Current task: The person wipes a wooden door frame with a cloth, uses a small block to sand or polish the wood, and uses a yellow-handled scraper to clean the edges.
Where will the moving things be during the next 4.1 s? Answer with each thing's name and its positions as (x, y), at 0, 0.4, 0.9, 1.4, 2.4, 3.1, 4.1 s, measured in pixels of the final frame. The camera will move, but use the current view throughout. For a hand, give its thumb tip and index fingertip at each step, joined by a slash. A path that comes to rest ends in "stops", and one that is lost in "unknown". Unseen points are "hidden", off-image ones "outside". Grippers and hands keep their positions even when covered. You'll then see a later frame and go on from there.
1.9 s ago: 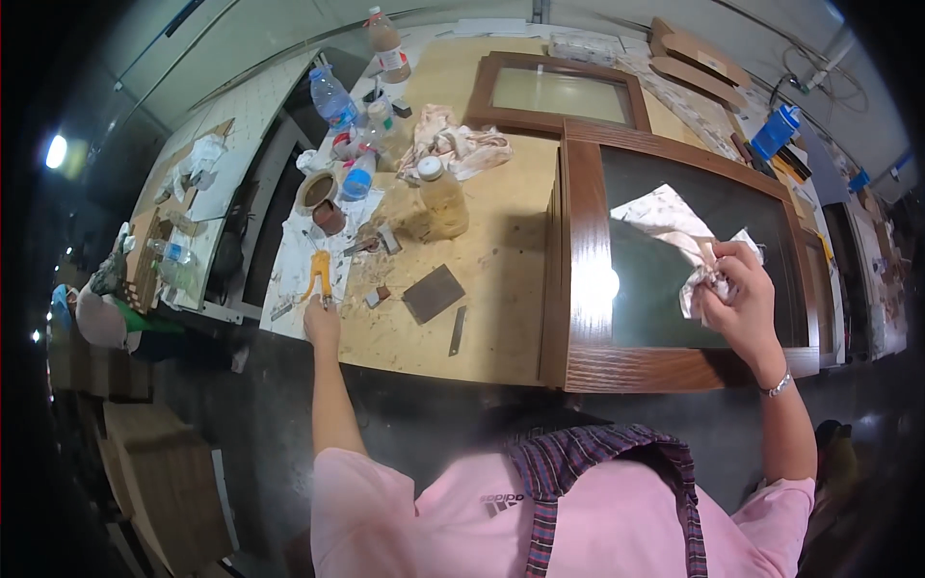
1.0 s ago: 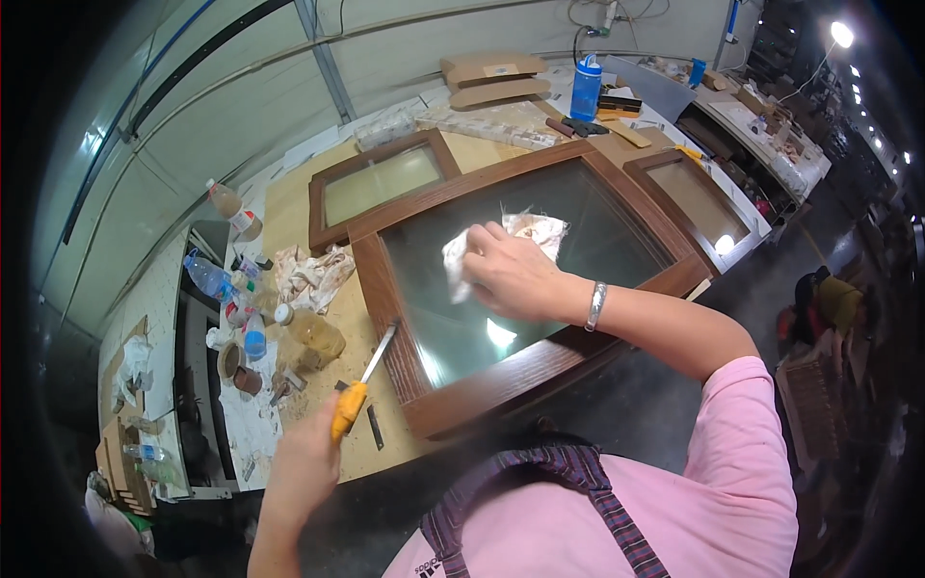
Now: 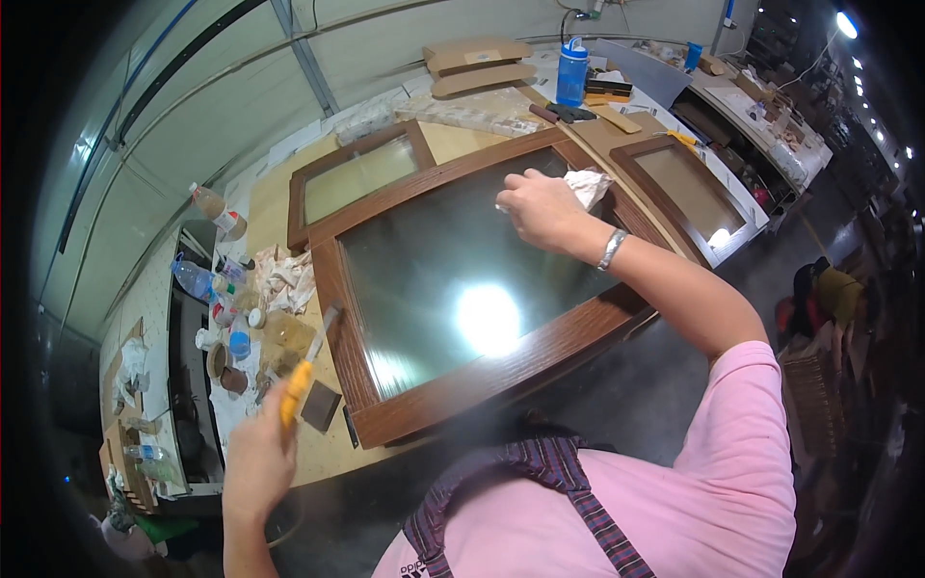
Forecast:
stained white cloth: (575, 191) (617, 260) (614, 265) (612, 241) (619, 229) (612, 263) (621, 282)
yellow-handled tool: (301, 379) (345, 405) (438, 491) (484, 501) (395, 465) (358, 533) (245, 436)
left hand: (288, 430)/(282, 384) (328, 458)/(321, 407) (416, 526)/(425, 474) (461, 535)/(469, 488) (401, 507)/(385, 467) (365, 576)/(349, 538) (262, 437)/(249, 445)
right hand: (520, 212)/(509, 208) (553, 362)/(561, 326) (565, 340)/(552, 331) (580, 334)/(559, 320) (591, 329)/(572, 305) (586, 351)/(565, 337) (591, 347)/(567, 332)

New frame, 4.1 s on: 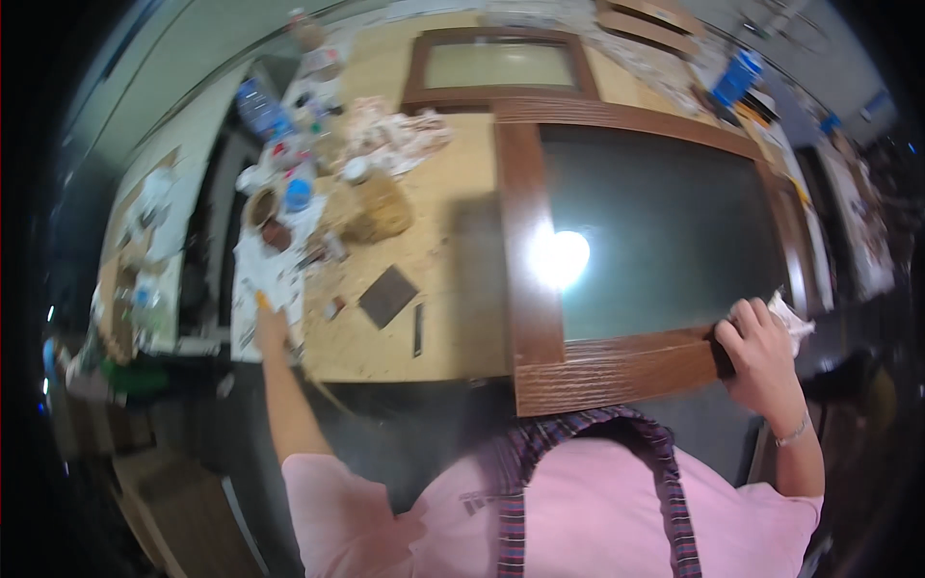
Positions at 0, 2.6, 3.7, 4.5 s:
stained white cloth: (786, 321) (500, 341) hidden hidden
yellow-handled tool: (263, 302) (377, 340) stops
left hand: (283, 308)/(265, 313) (497, 348)/(496, 272) (460, 320)/(465, 311) (459, 311)/(457, 302)

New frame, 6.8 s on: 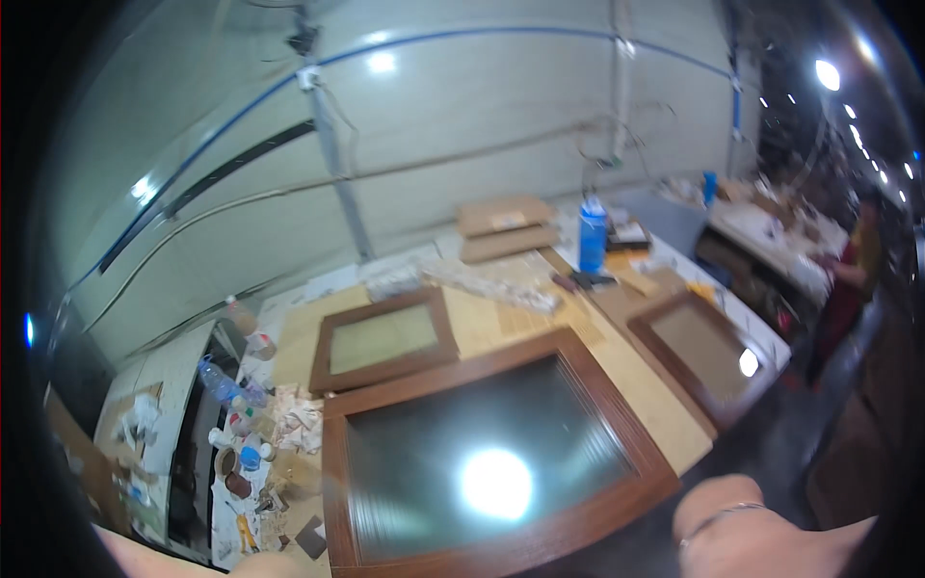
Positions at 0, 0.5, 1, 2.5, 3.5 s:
stained white cloth: hidden hidden hidden (315, 514) (459, 403)

